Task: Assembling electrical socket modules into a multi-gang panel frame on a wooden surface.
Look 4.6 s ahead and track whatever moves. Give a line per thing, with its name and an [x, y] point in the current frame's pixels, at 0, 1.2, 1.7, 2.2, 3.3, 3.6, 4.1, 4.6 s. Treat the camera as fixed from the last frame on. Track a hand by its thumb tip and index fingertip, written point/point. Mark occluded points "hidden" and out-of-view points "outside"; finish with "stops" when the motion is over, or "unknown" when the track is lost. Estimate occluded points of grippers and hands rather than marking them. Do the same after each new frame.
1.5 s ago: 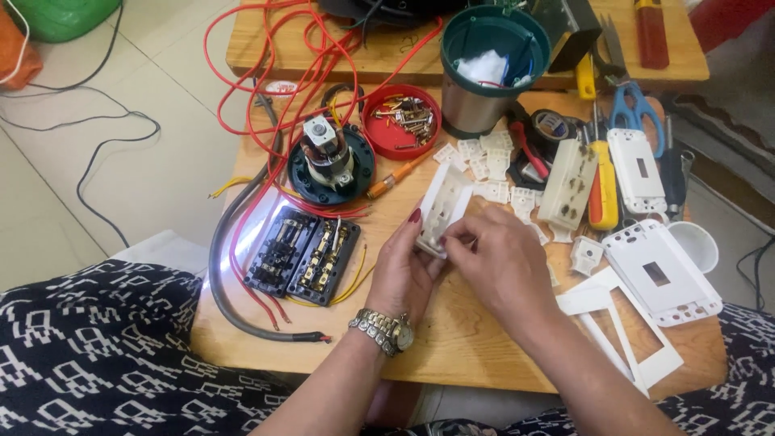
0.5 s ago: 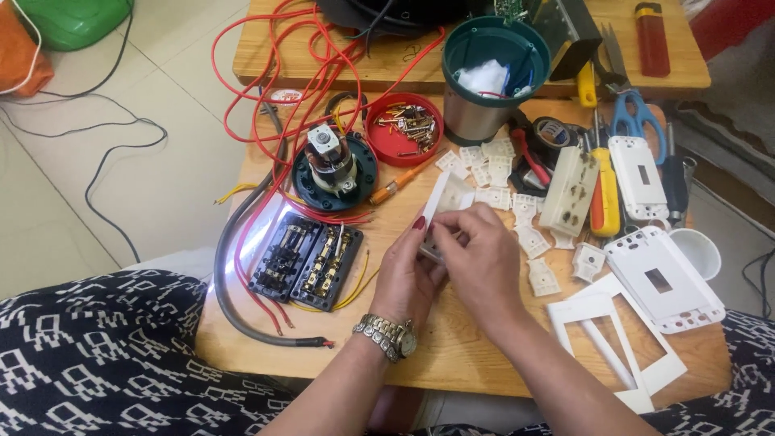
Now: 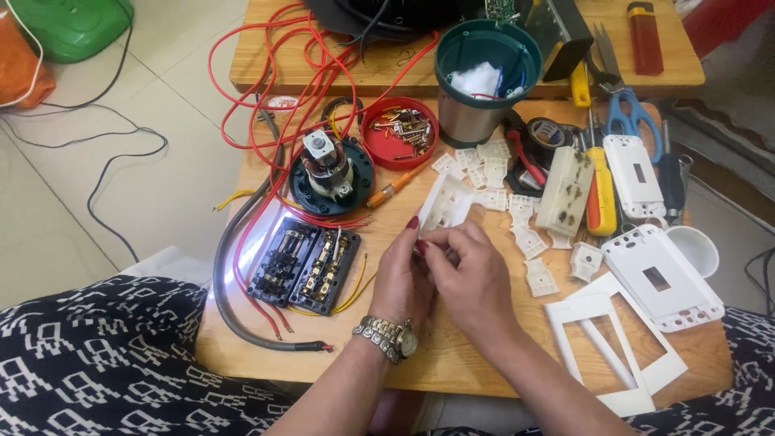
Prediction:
white three-outlet socket cover: [443, 211] [440, 221] [441, 228] [448, 230] [474, 248] [468, 271] [477, 271] [446, 245]
left hand: [411, 228]/[419, 221] [415, 220]/[423, 211] [414, 227]/[418, 217] [402, 228]/[428, 221] [435, 259]/[462, 242] [430, 274]/[473, 271] [441, 279]/[491, 278] [425, 250]/[442, 237]
right hand: [426, 249]/[423, 243] [438, 263]/[435, 263] [438, 271]/[436, 271] [431, 268]/[426, 265] [460, 292]/[465, 287] [474, 287]/[478, 287] [467, 298]/[472, 297] [460, 282]/[449, 269]

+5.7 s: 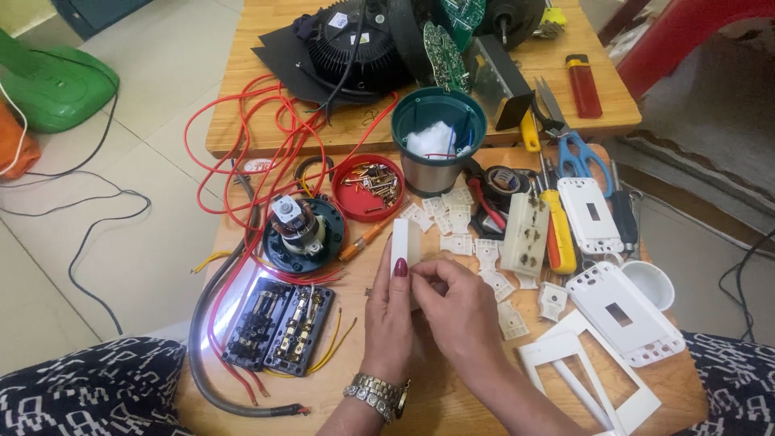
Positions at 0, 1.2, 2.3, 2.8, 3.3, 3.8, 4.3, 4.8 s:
white three-outlet socket cover: [406, 254] [407, 248] [396, 238] [421, 246] [408, 254] [380, 253] [324, 275] [315, 279]
small cotton wad: hidden [429, 244] hidden hidden hidden hidden [432, 271] [497, 259]
left hand: [401, 269]/[396, 240] [378, 246]/[395, 232] [368, 237]/[395, 226] [408, 253]/[408, 224] [395, 262]/[394, 234] [363, 263]/[362, 232] [325, 305]/[297, 260] [346, 302]/[322, 261]
right hand: [413, 280]/[410, 278] [433, 254]/[435, 248] [422, 260]/[420, 257] [433, 253]/[450, 225] [421, 280]/[417, 272] [382, 314]/[387, 307] [440, 288]/[438, 274] [506, 251]/[564, 249]

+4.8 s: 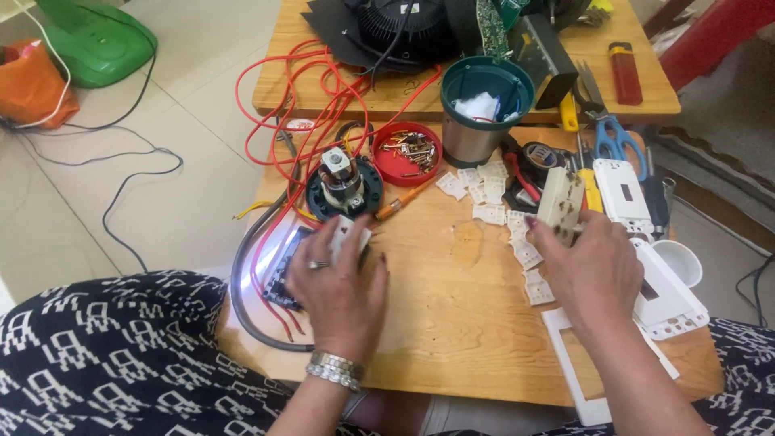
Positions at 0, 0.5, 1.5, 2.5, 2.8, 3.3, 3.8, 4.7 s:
white three-outlet socket cover: [348, 242] [352, 263] stops
cream universal socket module: [559, 206] [559, 196] [443, 207] [449, 211] [448, 213] [448, 216] [446, 218] [453, 209]
small cotton wad: [524, 228] [589, 219] [468, 236] [438, 219] [458, 194] [459, 187] [457, 188] [431, 235]
left hand: [382, 258]/[365, 215] [453, 283]/[458, 244] [443, 236]/[434, 209] [438, 251]/[434, 212] [444, 249]/[435, 211] [442, 249]/[434, 211] [442, 250]/[430, 207] [438, 256]/[433, 212]
right hand: [534, 221]/[587, 224] [547, 228]/[598, 213] [461, 245]/[470, 232] [447, 219]/[446, 217] [465, 194]/[463, 197] [468, 186]/[468, 188] [465, 190]/[466, 189] [443, 233]/[441, 232]

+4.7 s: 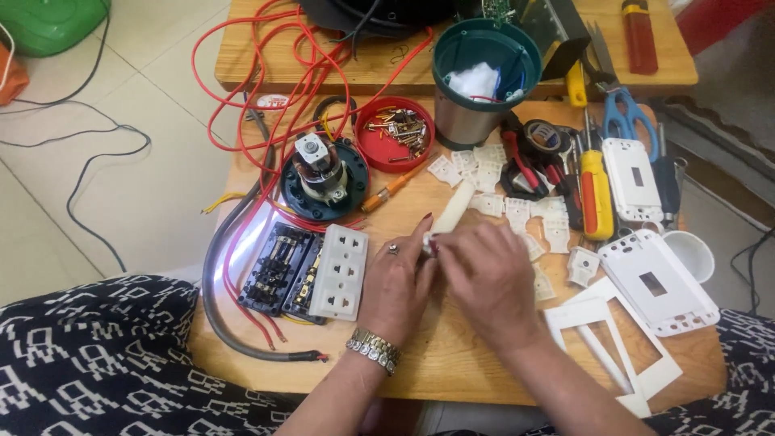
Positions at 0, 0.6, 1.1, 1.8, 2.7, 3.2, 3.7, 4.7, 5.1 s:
small cotton wad: [427, 243] [436, 221] [452, 207] [446, 214] hidden hidden [421, 239] [444, 204] [453, 190]
left hand: [435, 265]/[429, 216] [437, 262]/[433, 223] [440, 264]/[435, 225] [438, 265]/[435, 227] [440, 264]/[434, 222] [437, 267]/[432, 224] [431, 265]/[428, 225] [439, 259]/[432, 213] [436, 247]/[424, 214]
right hand: [440, 241]/[438, 240] [443, 221]/[448, 223] [461, 213]/[458, 203] [456, 215]/[451, 213] [463, 204]/[461, 200] [449, 225]/[448, 220] [429, 249]/[428, 246] [468, 221]/[459, 216] [458, 206]/[456, 199]

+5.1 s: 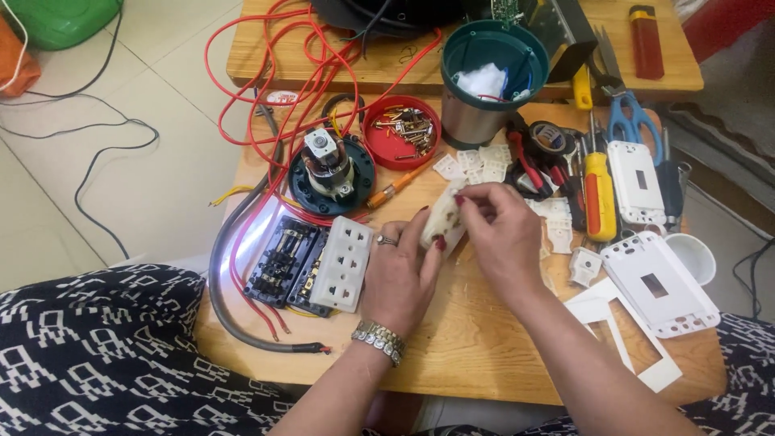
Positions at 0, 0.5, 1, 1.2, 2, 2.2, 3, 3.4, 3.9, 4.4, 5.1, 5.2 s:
cream universal socket module: [444, 218] [447, 224] [448, 218] [450, 226] [456, 241] stops
small cotton wad: [457, 189] hidden hidden hidden [440, 212] [436, 213] [445, 204] [449, 199] [466, 226] [466, 228] hidden hidden
left hand: [439, 245]/[427, 212] [451, 259]/[432, 223] [446, 259]/[429, 228] [453, 258]/[431, 226] [450, 257]/[429, 249] [447, 256]/[432, 233] [440, 250]/[442, 230] [442, 249]/[443, 228] stops
right hand: [461, 205]/[460, 198] [446, 216]/[441, 214] [442, 229]/[441, 226] [452, 192]/[451, 189] [452, 210]/[448, 207] [448, 206]/[446, 203] [467, 198]/[466, 193] [463, 202]/[459, 196] [476, 224]/[477, 220] [477, 229]/[476, 223] [476, 226]/[475, 226] [474, 214]/[472, 212]

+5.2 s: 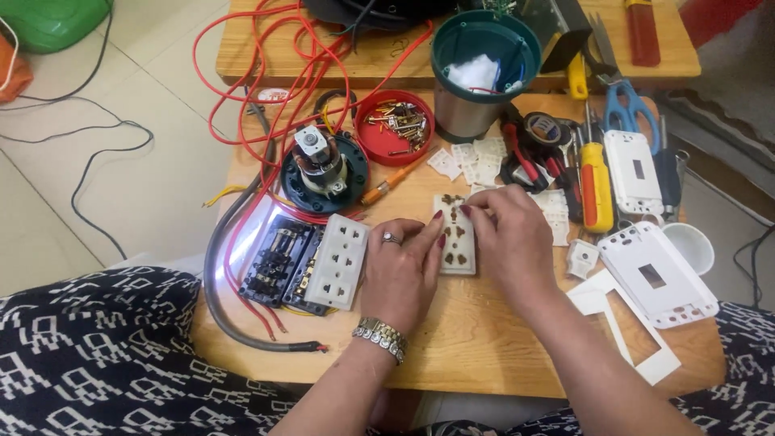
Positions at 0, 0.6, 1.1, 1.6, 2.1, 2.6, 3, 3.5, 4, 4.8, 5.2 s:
cream universal socket module: [454, 234] [455, 234] [456, 233] [457, 234] [444, 226] [445, 224] stops
left hand: [438, 243]/[440, 218] [437, 245]/[434, 216] [439, 245]/[435, 222] [436, 246]/[435, 219] [453, 248]/[429, 207] [460, 268]/[431, 208] stops
right hand: [471, 209]/[469, 207] [464, 213]/[458, 210] [452, 219]/[447, 218] [462, 227]/[458, 226] [469, 208]/[467, 204] [469, 233]/[468, 227] [446, 235]/[442, 233] [440, 238]/[435, 235] [460, 214]/[458, 210] [452, 216]/[453, 216] [452, 209]/[452, 208]

